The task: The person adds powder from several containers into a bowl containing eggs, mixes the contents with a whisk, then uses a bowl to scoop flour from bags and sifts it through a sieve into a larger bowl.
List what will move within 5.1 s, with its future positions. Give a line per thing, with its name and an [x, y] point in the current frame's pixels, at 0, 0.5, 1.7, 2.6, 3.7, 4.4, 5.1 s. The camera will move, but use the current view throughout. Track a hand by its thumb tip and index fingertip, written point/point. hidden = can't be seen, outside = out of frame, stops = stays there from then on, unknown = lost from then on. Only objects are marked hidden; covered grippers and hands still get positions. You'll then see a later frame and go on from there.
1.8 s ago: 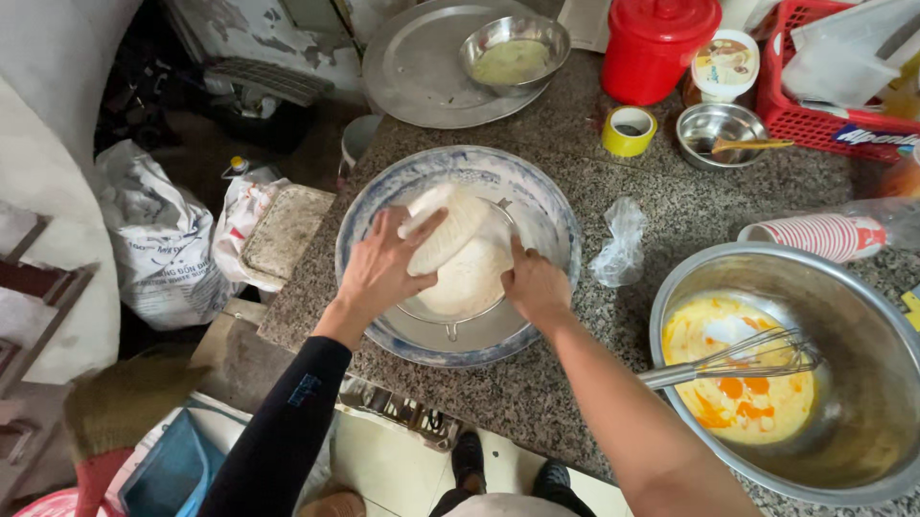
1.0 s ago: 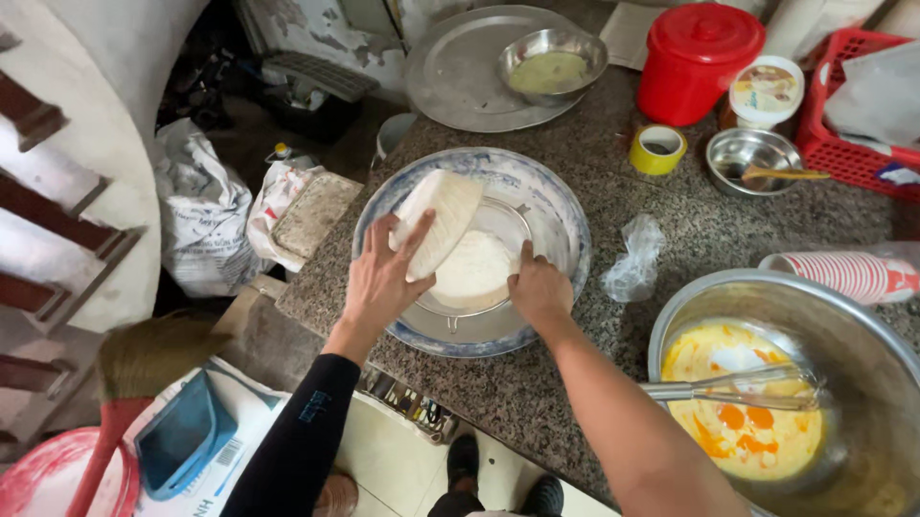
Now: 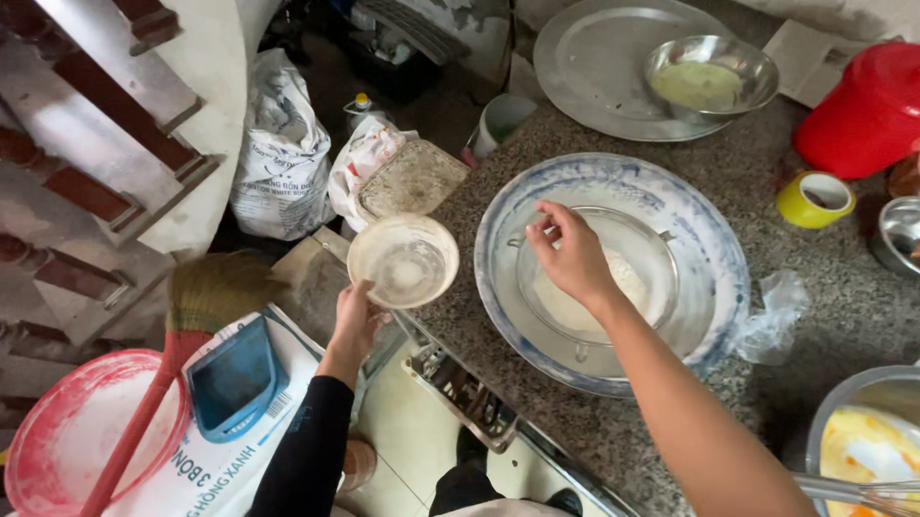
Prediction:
small cream plastic bowl: [404, 261] [391, 262] [454, 265] stops
round metal mesh sieve: [595, 274] [595, 274] [617, 241] [613, 239] [643, 247] [627, 249] [608, 240]
left hand: [372, 282]/[378, 282] [358, 266]/[340, 259] [558, 199]/[536, 194] [577, 192]/[548, 197] [583, 197]/[554, 204] [584, 202]/[553, 214] [573, 197]/[549, 192]
right hand: [531, 232]/[537, 207] [575, 243]/[588, 224] [707, 258]/[696, 265] [704, 261]/[691, 273] [733, 261]/[723, 260] [716, 271]/[701, 276] [699, 267]/[687, 285]

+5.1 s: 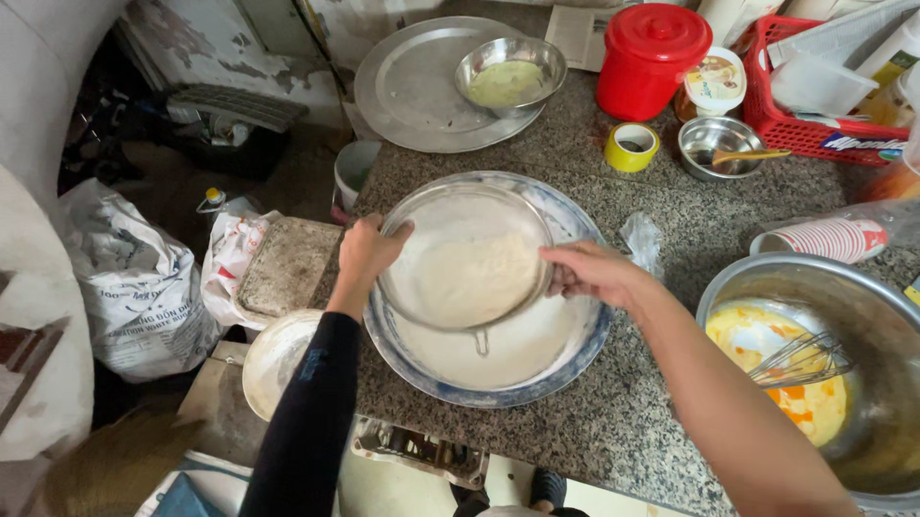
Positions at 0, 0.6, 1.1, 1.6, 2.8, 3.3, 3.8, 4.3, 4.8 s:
round metal mesh sieve: [464, 256] [491, 250] [499, 248] [495, 247] [482, 252] [473, 256] stops
left hand: [417, 230]/[397, 232] [420, 232]/[405, 252] [425, 230]/[411, 243] [421, 229]/[399, 251] [422, 221]/[401, 239] [420, 227]/[396, 245] stops
right hand: [545, 249]/[547, 266] [561, 227]/[555, 234] [571, 224]/[568, 232] [565, 224]/[572, 233] [560, 243]/[556, 254] [557, 243]/[556, 254] [556, 241]/[551, 253] [553, 248]/[550, 261] [552, 243]/[554, 250]

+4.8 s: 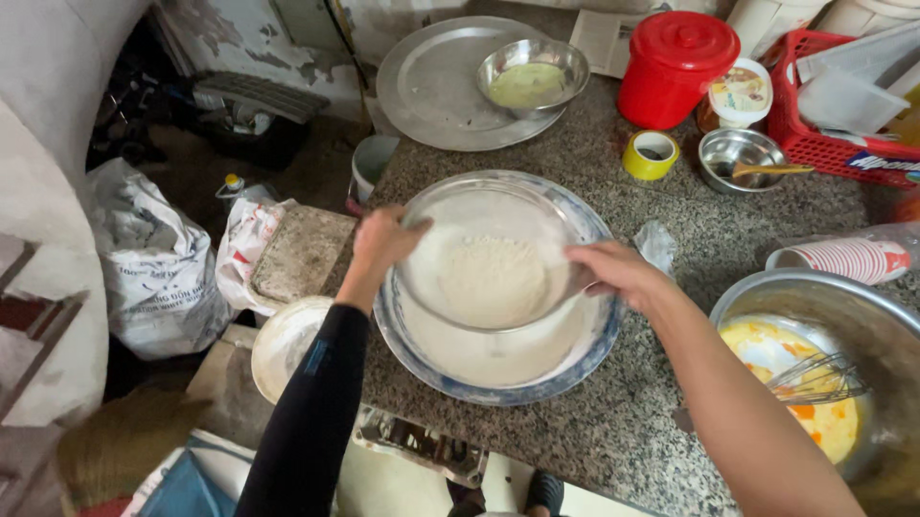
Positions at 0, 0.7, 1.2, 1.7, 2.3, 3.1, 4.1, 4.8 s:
round metal mesh sieve: [486, 256] [527, 234] [536, 232] [534, 236] [521, 267] [524, 235] [514, 254] [543, 234]
left hand: [436, 227]/[409, 242] [409, 217]/[405, 208] [394, 217]/[408, 210] [403, 211]/[416, 208] [449, 246]/[448, 257] [386, 248]/[382, 247] [405, 211]/[426, 221] [403, 211]/[417, 210]
right hand: [567, 249]/[568, 257] [576, 285]/[607, 249] [577, 287]/[593, 258] [576, 281]/[589, 255] [586, 285]/[594, 259] [567, 292]/[594, 260] [568, 295]/[588, 266] [582, 285]/[600, 256]

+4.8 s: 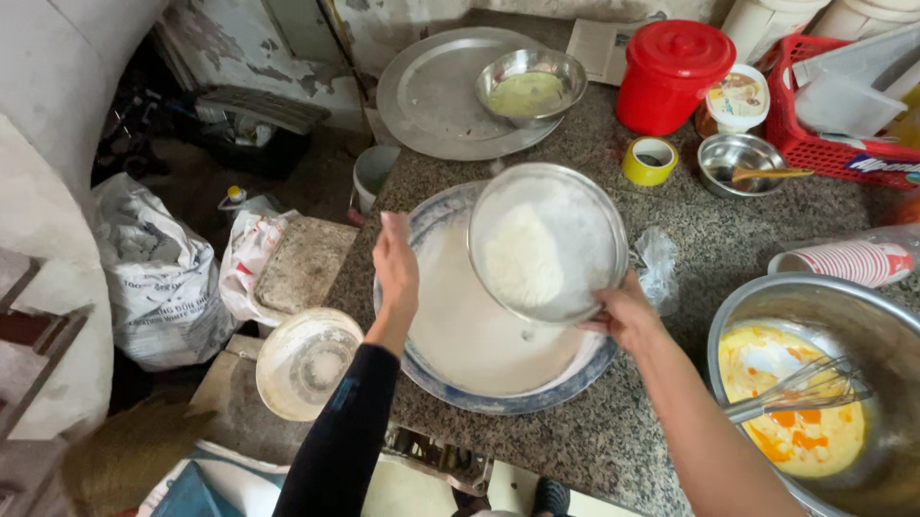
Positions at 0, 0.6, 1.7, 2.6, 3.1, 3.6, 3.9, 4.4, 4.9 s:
round metal mesh sieve: [548, 244] [521, 261] [527, 262] [516, 257] [532, 235] [541, 235] [532, 239] [494, 277] [512, 270]
left hand: [407, 223]/[422, 221] [411, 218]/[421, 217] [426, 223]/[437, 228] [412, 219]/[417, 225] [415, 215]/[419, 212] [414, 217]/[429, 221] [420, 219]/[423, 220] [541, 310]/[524, 274] [525, 340]/[525, 322]
right hand: [587, 295]/[606, 265] [583, 295]/[607, 264] [582, 288]/[592, 261] [576, 290]/[600, 253] [583, 277]/[610, 246] [589, 278]/[609, 246] [581, 283]/[598, 248] [566, 297]/[578, 255] [580, 296]/[594, 251]

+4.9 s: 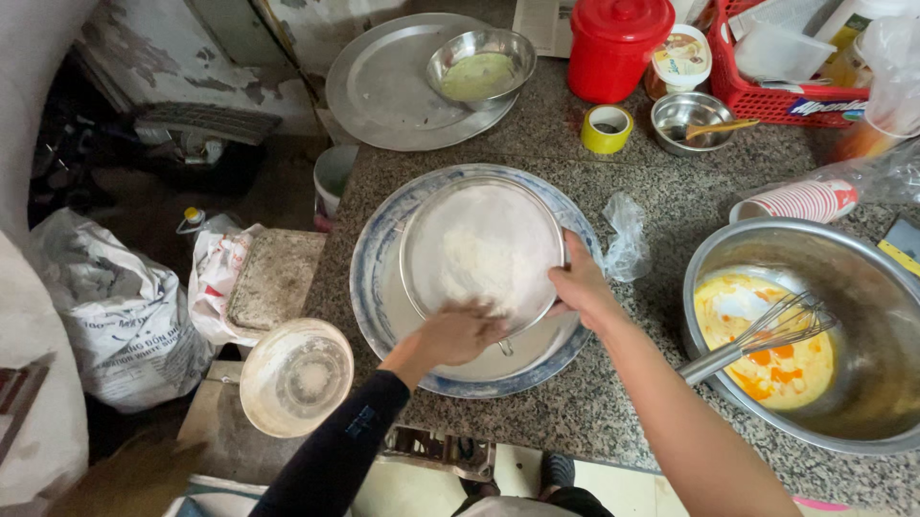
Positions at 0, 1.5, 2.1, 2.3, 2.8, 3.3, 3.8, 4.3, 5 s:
round metal mesh sieve: [482, 256] [489, 246] [502, 246] [482, 250] [495, 239] [495, 245] [493, 246] [497, 240] [494, 232]
left hand: [503, 324]/[501, 305] [515, 296]/[494, 280] [491, 306]/[478, 299] [516, 298]/[509, 284] [512, 324]/[512, 303] [491, 277]/[474, 258] [507, 290]/[487, 277] [515, 314]/[508, 323] [518, 308]/[512, 302]
right hand: [551, 272]/[559, 226] [560, 267]/[574, 223] [572, 268]/[583, 224] [558, 269]/[568, 225] [563, 261]/[578, 217] [565, 266]/[574, 221] [563, 263]/[573, 220] [567, 264]/[577, 216] [565, 261]/[578, 214]

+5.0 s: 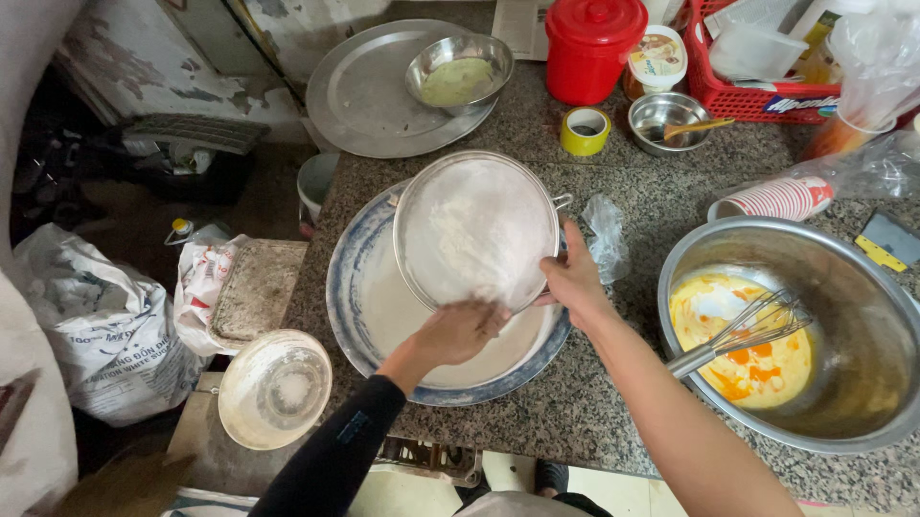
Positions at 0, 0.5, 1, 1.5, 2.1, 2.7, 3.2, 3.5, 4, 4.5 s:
round metal mesh sieve: [476, 236] [473, 254] [472, 243] [464, 240] [469, 238] [475, 247] [508, 223] [509, 219] [492, 238] [508, 214]
left hand: [499, 311]/[496, 305] [500, 319]/[497, 302] [477, 300]/[459, 278] [500, 303]/[489, 287] [479, 309]/[482, 295] [452, 271]/[456, 262] [375, 238]/[355, 241] [367, 236]/[360, 236] [386, 233]/[400, 229] [360, 235]/[366, 220]
right hand: [546, 263]/[559, 216] [538, 273]/[551, 224] [538, 265]/[553, 217] [534, 264]/[547, 213] [538, 263]/[552, 215] [540, 267]/[552, 223] [565, 265]/[583, 222] [560, 269]/[578, 230] [543, 271]/[565, 233] [556, 263]/[577, 226]

